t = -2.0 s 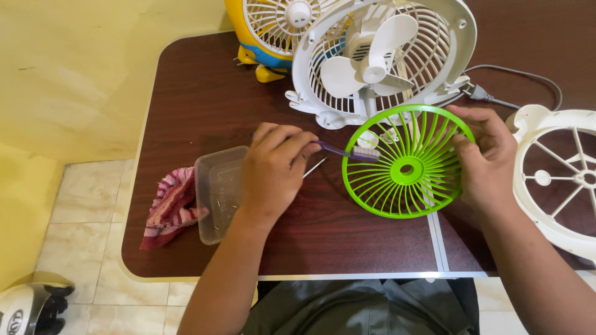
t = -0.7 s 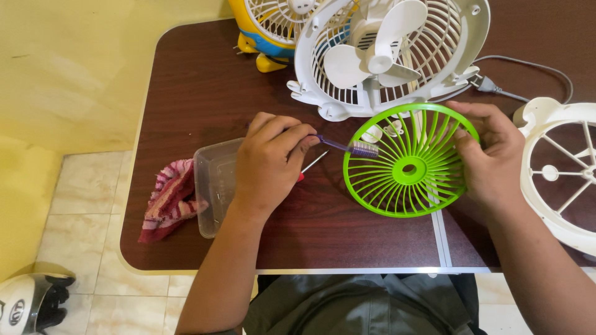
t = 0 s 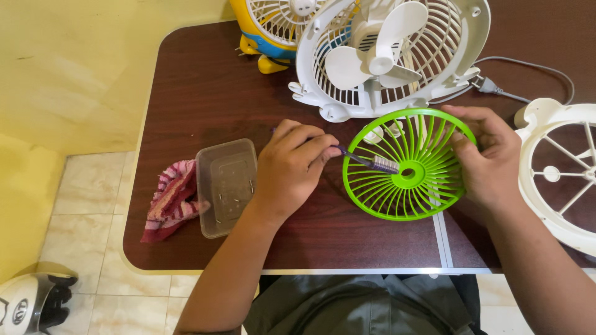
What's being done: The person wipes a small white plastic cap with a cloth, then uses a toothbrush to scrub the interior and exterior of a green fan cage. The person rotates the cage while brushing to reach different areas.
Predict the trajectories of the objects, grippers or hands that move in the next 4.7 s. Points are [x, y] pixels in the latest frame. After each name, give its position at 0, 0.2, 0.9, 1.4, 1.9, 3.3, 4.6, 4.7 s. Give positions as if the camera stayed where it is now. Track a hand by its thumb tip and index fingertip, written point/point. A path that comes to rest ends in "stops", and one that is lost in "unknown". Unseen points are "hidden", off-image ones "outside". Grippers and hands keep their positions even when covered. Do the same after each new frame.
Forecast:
purple toothbrush: [346, 154] [333, 146] [342, 150] [337, 149] [340, 151] [330, 142] [335, 141] [345, 145]
left hand: [337, 153]/[333, 144] [321, 141]/[316, 132] [334, 148]/[327, 138] [327, 147]/[322, 137] [330, 148]/[327, 141] [318, 139]/[314, 131] [324, 138]/[316, 124] [336, 143]/[327, 134]
right hand: [453, 133]/[449, 111] [452, 132]/[450, 111] [449, 135]/[447, 112] [450, 133]/[445, 111] [442, 134]/[431, 111] [448, 133]/[438, 110] stops

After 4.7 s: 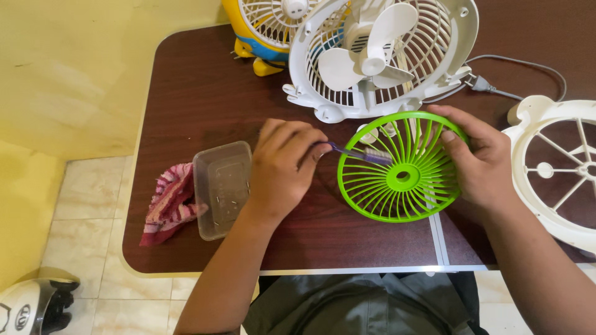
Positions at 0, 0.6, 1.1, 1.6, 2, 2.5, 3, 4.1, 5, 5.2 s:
green round fan cage: [403, 169] [401, 171] [402, 173] [403, 171] [403, 170] [402, 173] [401, 178] stops
purple toothbrush: [339, 149] [347, 138] [348, 131] [346, 133] [336, 124] [331, 127] [344, 142] [334, 138] [335, 139] [328, 133]
left hand: [330, 147]/[320, 139] [346, 138]/[343, 128] [345, 132]/[341, 118] [342, 133]/[339, 122] [331, 121]/[326, 111] [325, 125]/[320, 114] [340, 140]/[337, 130] [330, 136]/[324, 128] [332, 139]/[326, 129] [324, 130]/[318, 120]
right hand: [443, 135]/[435, 112] [440, 138]/[429, 114] [441, 137]/[430, 114] [441, 138]/[429, 114] [444, 136]/[434, 111] [441, 138]/[429, 114] [437, 143]/[434, 122] [438, 144]/[428, 123] [437, 143]/[429, 123] [433, 146]/[425, 124]

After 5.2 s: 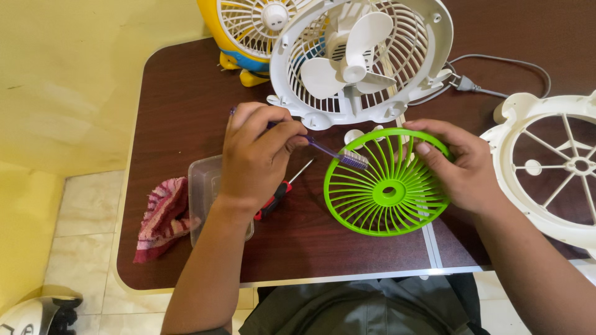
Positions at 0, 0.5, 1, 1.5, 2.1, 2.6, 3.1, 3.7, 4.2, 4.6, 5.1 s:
purple toothbrush: [310, 141] [312, 142] [313, 144] [313, 143] [318, 147] [315, 145] [337, 148] [344, 152] [343, 149] [341, 147] [331, 124]
left hand: [307, 139]/[299, 129] [311, 139]/[302, 128] [312, 140]/[304, 130] [311, 139]/[303, 129] [316, 145]/[310, 138] [314, 143]/[307, 133] [333, 146]/[331, 136] [341, 151]/[343, 138] [339, 149]/[341, 136] [338, 145]/[338, 136] [324, 123]/[324, 115]
right hand: [418, 147]/[409, 126] [419, 148]/[408, 127] [418, 149]/[407, 130] [416, 151]/[406, 129] [413, 151]/[403, 130] [411, 153]/[401, 132] [411, 157]/[397, 137] stops

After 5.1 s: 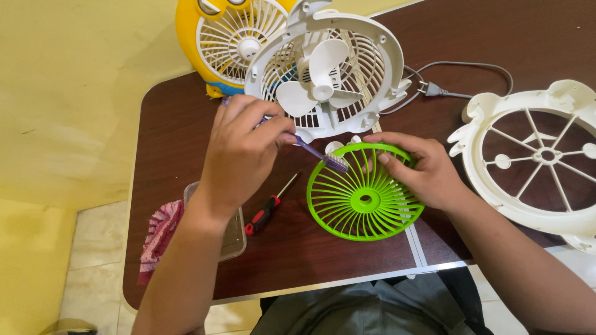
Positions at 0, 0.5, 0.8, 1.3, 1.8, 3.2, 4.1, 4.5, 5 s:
purple toothbrush: [296, 139] [309, 141] [314, 146] [314, 144] [307, 140] [322, 135] [330, 149] [329, 125] [335, 137]
left hand: [290, 138]/[288, 131] [312, 143]/[307, 133] [316, 145]/[313, 137] [316, 143]/[311, 136] [303, 136]/[304, 131] [318, 132]/[320, 126] [328, 149]/[330, 141] [324, 124]/[328, 117] [334, 134]/[336, 129]

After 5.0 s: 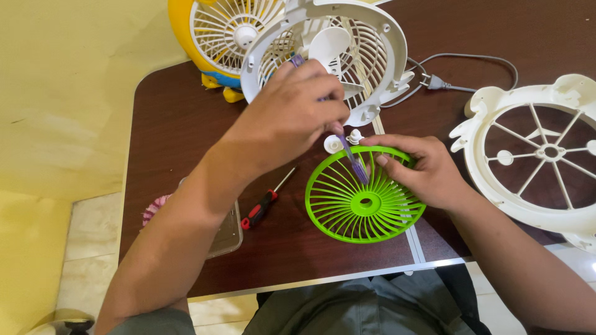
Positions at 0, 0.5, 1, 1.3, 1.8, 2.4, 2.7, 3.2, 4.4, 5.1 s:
green round fan cage: [365, 195] [366, 194] [366, 193] [366, 195] [363, 196] [364, 196] [365, 197] [365, 196] [364, 195] [362, 171]
purple toothbrush: [337, 130] [338, 132] [344, 146] [340, 116] [354, 138] [356, 140] [354, 136] [354, 119] [360, 136] [313, 157]
left hand: [336, 127]/[338, 123] [338, 131]/[340, 124] [344, 144]/[346, 135] [338, 114]/[339, 108] [356, 138]/[354, 134] [359, 142]/[355, 138] [357, 132]/[353, 128] [355, 116]/[353, 113] [361, 133]/[359, 129] [307, 163]/[297, 151]
right hand: [378, 161]/[363, 143] [379, 162]/[365, 144] [379, 160]/[365, 140] [378, 162]/[365, 145] [376, 164]/[362, 145] [377, 162]/[363, 145] [375, 162]/[361, 146] [386, 165]/[366, 144] [394, 168]/[373, 139] [397, 134]/[390, 114]

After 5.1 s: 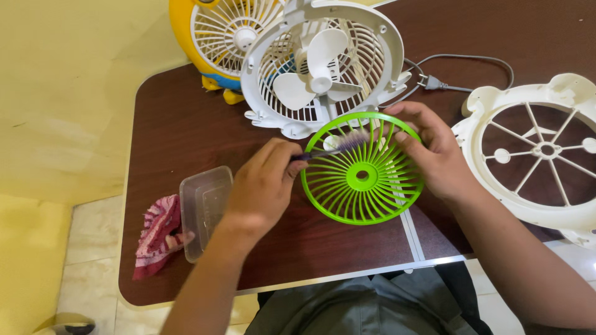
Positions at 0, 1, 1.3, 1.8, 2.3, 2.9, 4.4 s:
green round fan cage: [362, 169] [333, 137] [332, 130] [346, 120] [370, 99] [376, 117] [373, 148]
purple toothbrush: [315, 154] [257, 156] [258, 159] [270, 154] [287, 151] [303, 158] [274, 141]
left hand: [308, 161]/[298, 148] [283, 152]/[286, 149] [280, 154]/[284, 152] [284, 158]/[296, 145] [290, 159]/[292, 142] [299, 169]/[293, 153] [271, 149]/[277, 131]
right hand: [396, 133]/[389, 113] [387, 142]/[373, 117] [389, 144]/[371, 118] [396, 130]/[381, 110] [419, 118]/[407, 95] [429, 118]/[422, 87] [427, 126]/[417, 99]

